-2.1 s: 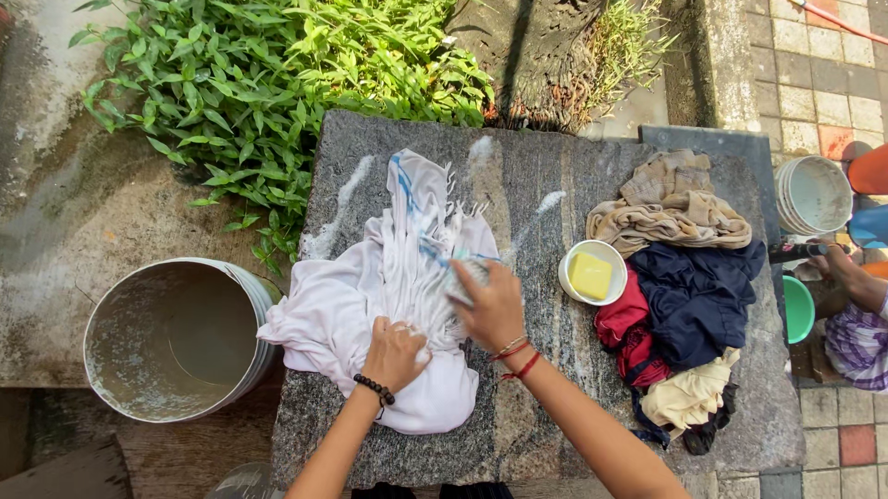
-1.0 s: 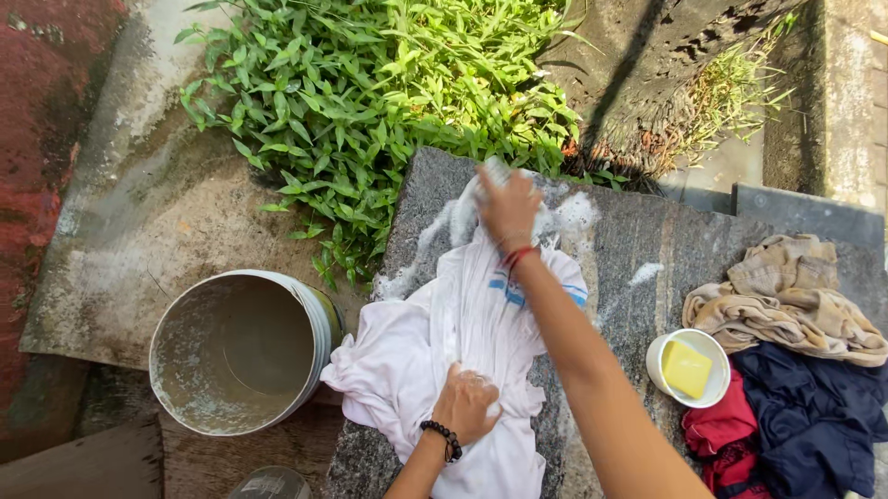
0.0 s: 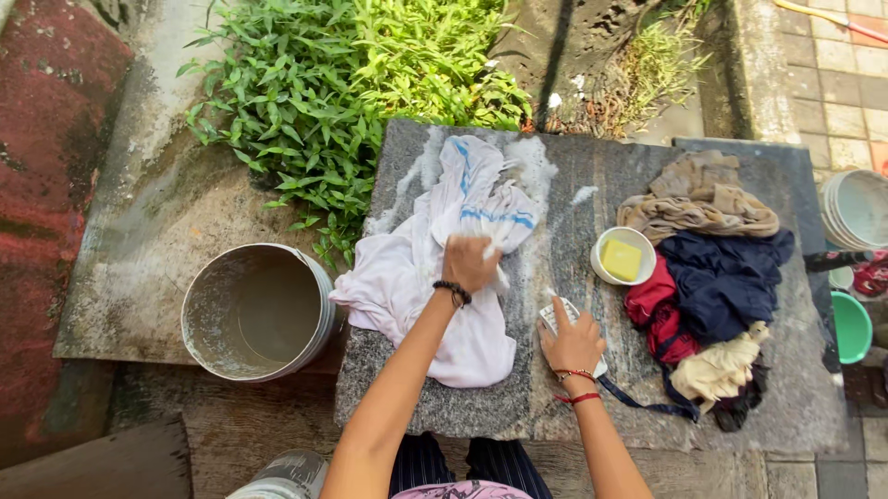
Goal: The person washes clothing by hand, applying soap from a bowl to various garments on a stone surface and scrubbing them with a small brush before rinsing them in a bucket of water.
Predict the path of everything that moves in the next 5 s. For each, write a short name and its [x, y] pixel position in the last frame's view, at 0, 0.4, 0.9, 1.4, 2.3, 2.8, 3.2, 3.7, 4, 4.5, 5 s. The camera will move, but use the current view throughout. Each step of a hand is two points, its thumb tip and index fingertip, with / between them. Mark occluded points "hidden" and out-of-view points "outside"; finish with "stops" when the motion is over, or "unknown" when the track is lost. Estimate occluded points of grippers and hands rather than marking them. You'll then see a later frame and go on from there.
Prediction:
white cloth with blue stripes: [437, 263] [454, 266] [449, 245] [464, 274] [463, 271] [521, 142] [438, 270] [432, 272] [433, 259] [428, 263] [440, 245]
white scrub brush: [569, 333] [593, 333] stops
left hand: [503, 248]/[492, 244] [476, 251]/[440, 218] [473, 308]/[458, 273] [433, 305]/[445, 287] [419, 277]/[428, 267] [416, 211]/[397, 157] [400, 331]/[391, 318] [413, 359]/[404, 347] [429, 359]/[419, 352] [384, 320]/[356, 328] [391, 295]/[384, 312]
right hand: [540, 326]/[555, 300] [502, 349]/[525, 321] [521, 288]/[527, 271] [481, 361]/[486, 300] [545, 308]/[550, 303] [697, 175]/[724, 147] [503, 339]/[492, 322] [495, 179]/[499, 179] [495, 174]/[498, 164] [442, 251]/[449, 248] [471, 216]/[480, 194]

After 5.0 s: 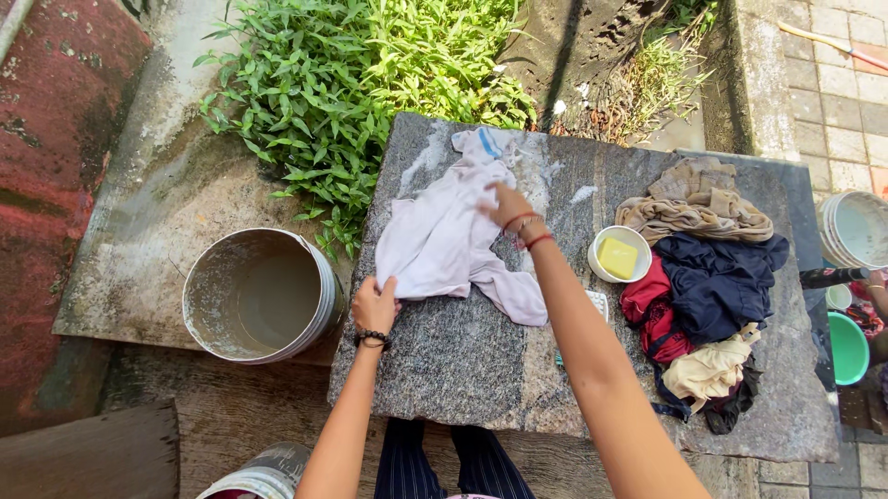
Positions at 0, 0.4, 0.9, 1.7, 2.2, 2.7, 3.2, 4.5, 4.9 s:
white cloth with blue stripes: [444, 233] [434, 233] [492, 143] [450, 233] [449, 227] [436, 251] [434, 254] [454, 198] [451, 209]
white scrub brush: [595, 310] [595, 310] [595, 310] [595, 310] [575, 305] [536, 210] [462, 141] [530, 249] [543, 280]
left hand: [394, 277]/[386, 293] [361, 274]/[359, 276] [372, 92]/[374, 107] [387, 279]/[370, 267] [468, 288]/[453, 287] [437, 348]/[424, 342] [443, 345]/[430, 338] [496, 221]/[489, 182] [500, 219]/[488, 214]
right hand: [476, 208]/[486, 187] [480, 305]/[486, 289] [649, 122]/[619, 109] [509, 300]/[515, 287] [554, 304]/[593, 276] [495, 192]/[494, 172] [446, 156]/[452, 138] [516, 258]/[531, 244] [521, 290]/[536, 272]

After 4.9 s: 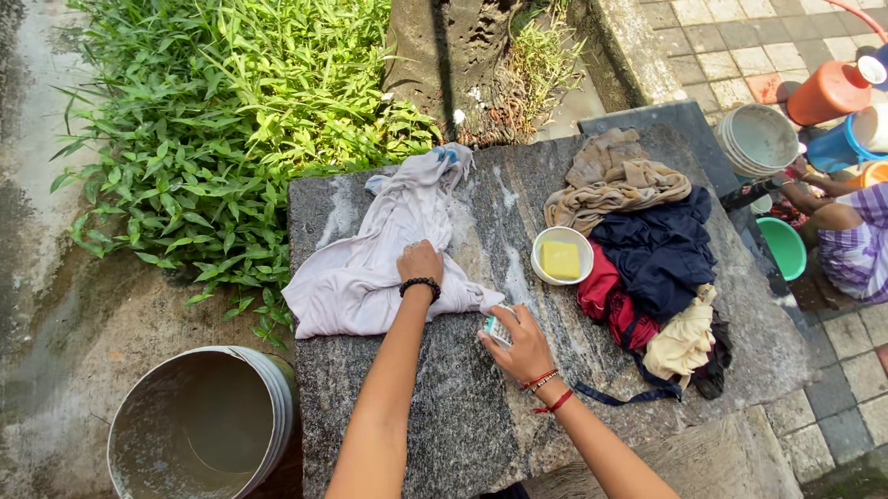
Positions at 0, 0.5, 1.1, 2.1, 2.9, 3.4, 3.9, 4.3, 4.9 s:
white cloth with blue stripes: [388, 261] [376, 321] [365, 319] [401, 293] [393, 293] [416, 322] [426, 342] [425, 345] [424, 335]
white scrub brush: [499, 330] [373, 313] [392, 205] [513, 306] stops
left hand: [442, 254]/[428, 252] [391, 403]/[376, 394] [382, 427]/[371, 413] [370, 284]/[367, 267] [392, 294]/[397, 286] [406, 326]/[363, 324] [415, 329]/[398, 324] [430, 342]/[414, 330] [397, 285]/[392, 290]
right hand: [483, 336]/[493, 311] [377, 323]/[375, 295] [388, 223]/[385, 203] [395, 272]/[398, 245] [402, 288]/[407, 288] [414, 314]/[425, 281] [425, 336]/[423, 316] [434, 335]/[436, 313] [407, 274]/[419, 285]

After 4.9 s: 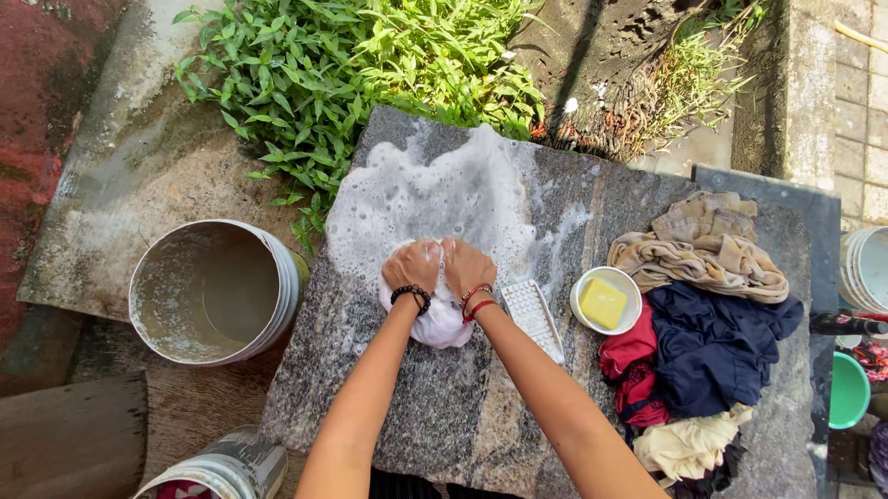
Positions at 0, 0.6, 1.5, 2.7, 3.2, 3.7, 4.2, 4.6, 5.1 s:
white cloth with blue stripes: [437, 302] [416, 330] [250, 291] [236, 306] [296, 294] [416, 304] [418, 336] [419, 327] [426, 320]
left hand: [434, 245]/[427, 247] [422, 303]/[414, 297] [244, 312]/[233, 301] [244, 328]/[210, 286] [247, 244]/[284, 229] [407, 256]/[388, 244] [411, 321]/[406, 316] [414, 291]/[409, 293] [413, 346]/[407, 311]
right hand: [447, 239]/[454, 254] [419, 354]/[443, 295] [274, 306]/[254, 278] [214, 307]/[219, 293] [309, 341]/[333, 289] [440, 267]/[446, 252] [432, 322]/[444, 334] [411, 284]/[418, 275] [415, 348]/[431, 312]

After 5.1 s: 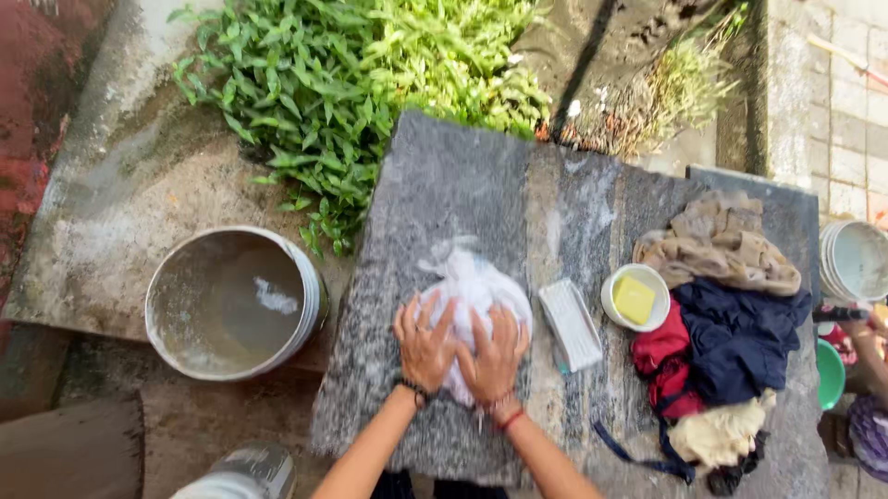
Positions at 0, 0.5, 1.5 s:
white cloth with blue stripes: [469, 312] [467, 299] [454, 329]
left hand: [458, 337]/[451, 305] [449, 282]/[444, 273] [424, 307]/[414, 304]
right hand: [459, 339]/[474, 305] [461, 276]/[474, 271] [450, 342]/[494, 319]

